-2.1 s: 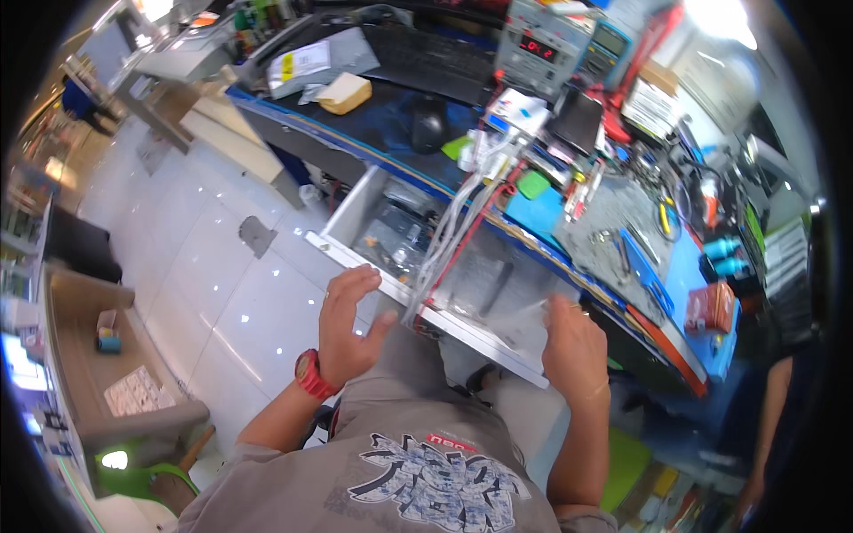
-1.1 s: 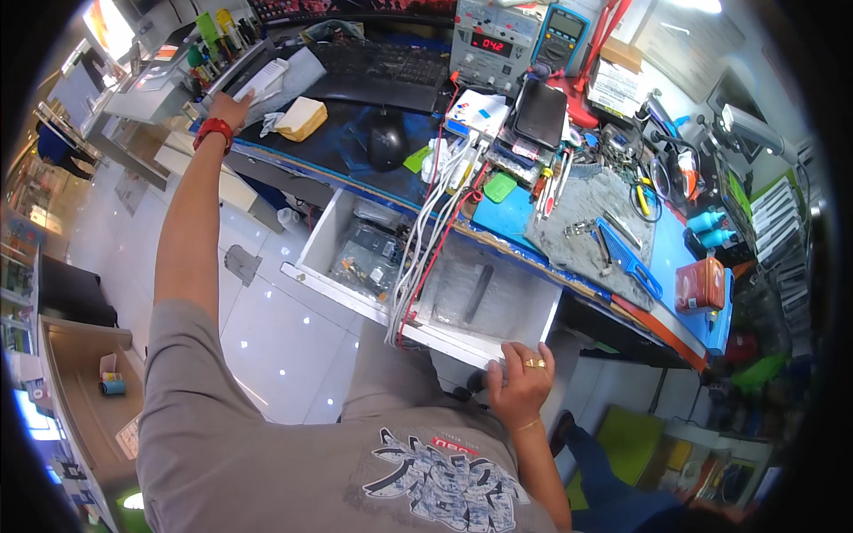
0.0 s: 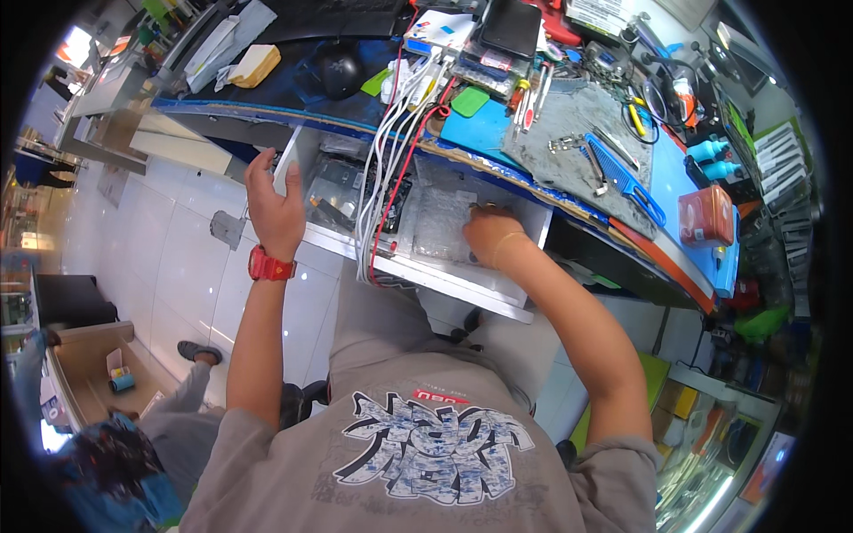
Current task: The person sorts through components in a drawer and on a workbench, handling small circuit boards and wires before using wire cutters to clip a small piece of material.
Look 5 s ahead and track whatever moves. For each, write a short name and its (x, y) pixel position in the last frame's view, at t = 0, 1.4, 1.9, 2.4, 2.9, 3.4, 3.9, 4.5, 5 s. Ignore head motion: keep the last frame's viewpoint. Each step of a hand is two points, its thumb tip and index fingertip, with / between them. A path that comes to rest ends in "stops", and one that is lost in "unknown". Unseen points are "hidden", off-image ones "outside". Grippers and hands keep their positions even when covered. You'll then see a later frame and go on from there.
clear bubble wrap pouch: (446, 224) (447, 212) (447, 212) (447, 213) (450, 222) (435, 239) stops
left hand: (294, 165)/(273, 150) (299, 162)/(274, 152) (298, 162)/(274, 152) (298, 163)/(274, 151) (299, 163)/(275, 152) (301, 161)/(275, 151) (308, 159)/(277, 149) (315, 161)/(280, 149) (315, 165)/(281, 151)
right hand: (481, 241)/(480, 236) (458, 219)/(462, 215) (464, 219)/(461, 214) (467, 219)/(462, 216) (467, 203)/(463, 199) (459, 169)/(463, 147) (424, 180)/(423, 165) (444, 173)/(447, 156) (409, 170)/(412, 156)

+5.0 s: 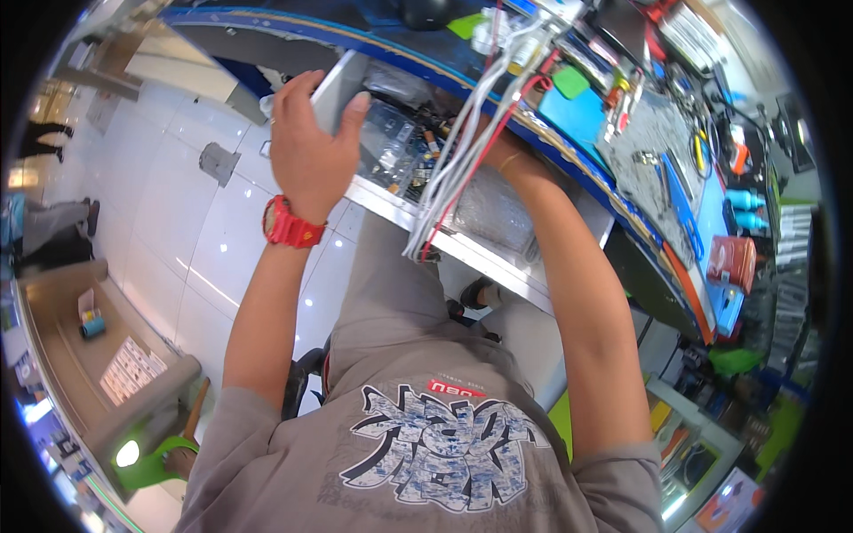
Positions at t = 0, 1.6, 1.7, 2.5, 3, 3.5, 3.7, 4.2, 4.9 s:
silvery anti-static bag: (391, 140) (391, 140) (391, 140) (391, 140) (391, 140) (391, 140) (391, 140) (389, 131) (380, 116)
left hand: (368, 101)/(323, 76) (328, 100)/(313, 80) (329, 100)/(313, 80) (343, 101)/(317, 82) (345, 100)/(316, 81) (346, 100)/(317, 81) (344, 100)/(317, 80) (360, 131)/(377, 118) (355, 138)/(374, 133)
right hand: (454, 130)/(456, 114) (441, 138)/(430, 122) (440, 139)/(430, 122) (437, 132)/(443, 133) (425, 164)/(427, 152) (441, 148)/(442, 132) (432, 149)/(439, 132) (430, 150)/(433, 144) (395, 119)/(401, 117)

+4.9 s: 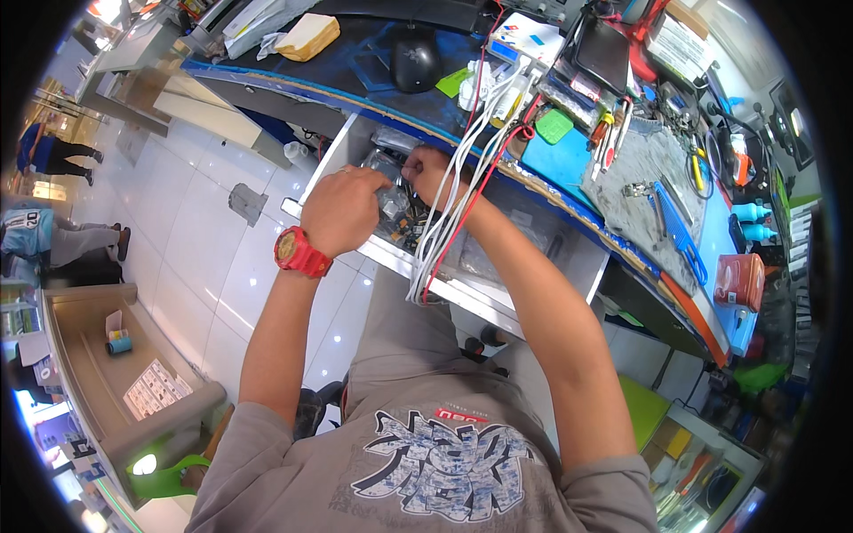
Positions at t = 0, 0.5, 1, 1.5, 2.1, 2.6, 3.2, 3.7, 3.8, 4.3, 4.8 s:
silvery anti-static bag: (386, 171) (394, 157) (407, 161) (483, 228) (517, 229) hidden hidden hidden hidden hidden hidden
small green circuit board: hidden hidden hidden hidden hidden hidden hidden hidden (678, 123) (645, 142) (597, 165)
left hand: (364, 193)/(382, 187) (363, 196)/(376, 195) (364, 194)/(377, 194) (365, 183)/(372, 167) (366, 180)/(364, 166) (363, 178)/(356, 167) stops
right hand: (402, 172)/(409, 168) (418, 155)/(423, 152) (418, 159)/(420, 160) (506, 235)/(501, 234) (507, 245)/(499, 245) (672, 134)/(667, 118) (679, 149)/(676, 128) (681, 143)/(681, 125) (683, 139)/(683, 126) (658, 141)/(660, 134) (662, 154)/(667, 145)

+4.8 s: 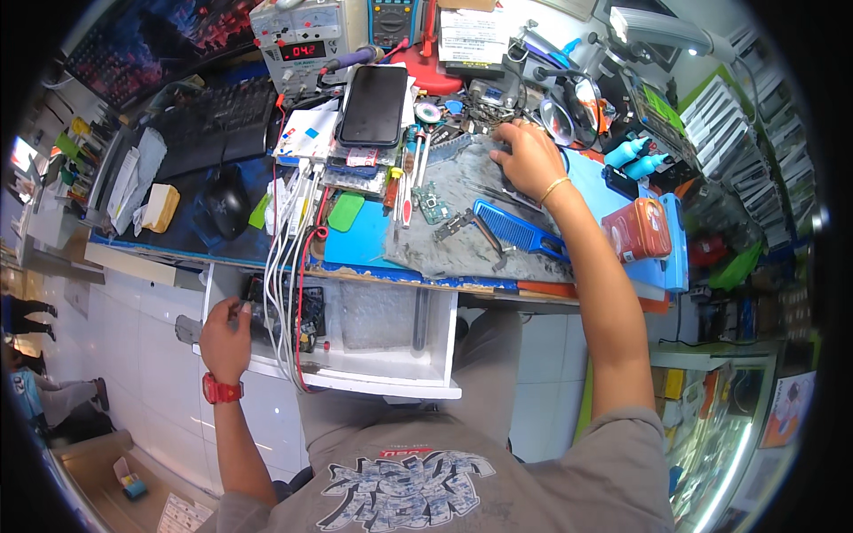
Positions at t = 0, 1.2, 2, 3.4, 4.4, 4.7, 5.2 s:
small green circuit board: (431, 204) (431, 204) (431, 204) (440, 183) (442, 272) (351, 296) (307, 292)
L-shaped black flex cable: (472, 220) (472, 220) (472, 220) (450, 230) (416, 320) (344, 328) hidden
right hand: (496, 155)/(500, 142) (504, 108)/(513, 116) (531, 106)/(528, 104) (436, 192)/(451, 179) (407, 301)/(407, 278) (331, 309)/(331, 293) (294, 296)/(302, 291)

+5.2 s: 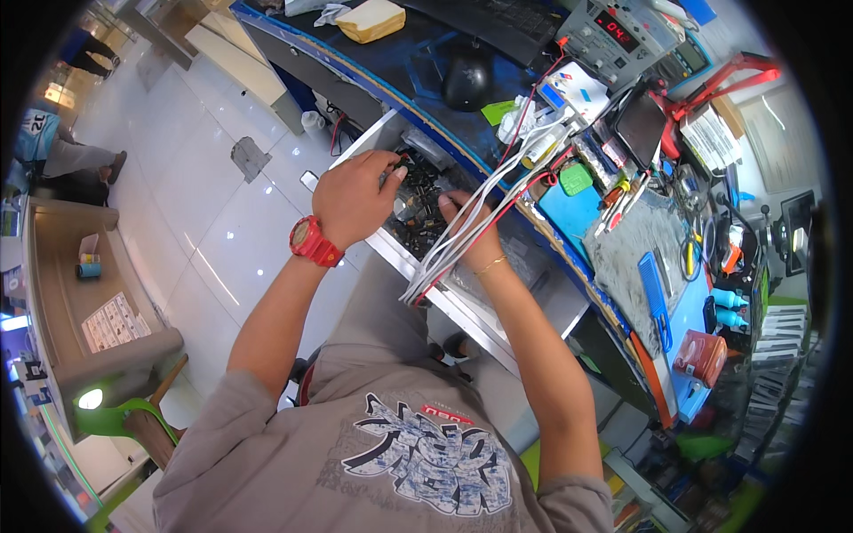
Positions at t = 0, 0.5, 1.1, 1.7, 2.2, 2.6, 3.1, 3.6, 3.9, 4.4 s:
small green circuit board: (437, 203) (419, 199) (419, 198) hidden hidden hidden hidden hidden hidden hidden
short dark flex cable: hidden hidden hidden hidden hidden (669, 175) (690, 200) (608, 254) stops
small metal-shielded phone part: hidden hidden hidden hidden hidden hidden hidden hidden (649, 173) (672, 178)
left hand: (399, 171)/(394, 160) (398, 169)/(394, 160) (396, 165)/(393, 155) (380, 161)/(378, 144) (379, 163)/(374, 145) (381, 167)/(372, 149) (385, 167)/(375, 151) stops
right hand: (438, 200)/(443, 200) (431, 196)/(427, 193) (432, 203)/(428, 195) (483, 295)/(480, 277) (681, 214)/(681, 213) (666, 181)/(671, 176) (680, 200)/(689, 192) (660, 217)/(662, 212) (658, 179)/(666, 185) (678, 182)/(674, 183)

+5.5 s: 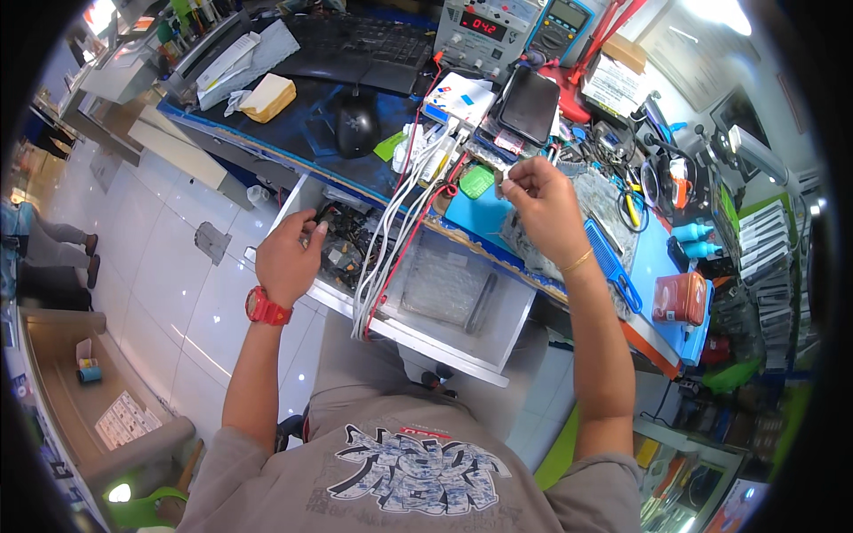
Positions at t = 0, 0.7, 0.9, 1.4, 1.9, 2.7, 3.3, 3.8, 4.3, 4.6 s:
small metal-shielded phone part: (503, 180) (459, 130) (429, 117) (527, 182) (546, 215) (543, 221) stops
narrow blue circuit board: hidden hidden hidden hidden hidden (594, 165) (610, 169) (613, 164) (618, 173) (618, 173)
right hand: (506, 183)/(510, 179) (468, 127)/(471, 124) (444, 119)/(441, 115) (535, 176)/(537, 173) (550, 233)/(555, 215) (597, 169)/(605, 173) (611, 167)/(615, 173) (611, 160)/(612, 164) (598, 193)/(601, 193) (537, 254)/(544, 247)

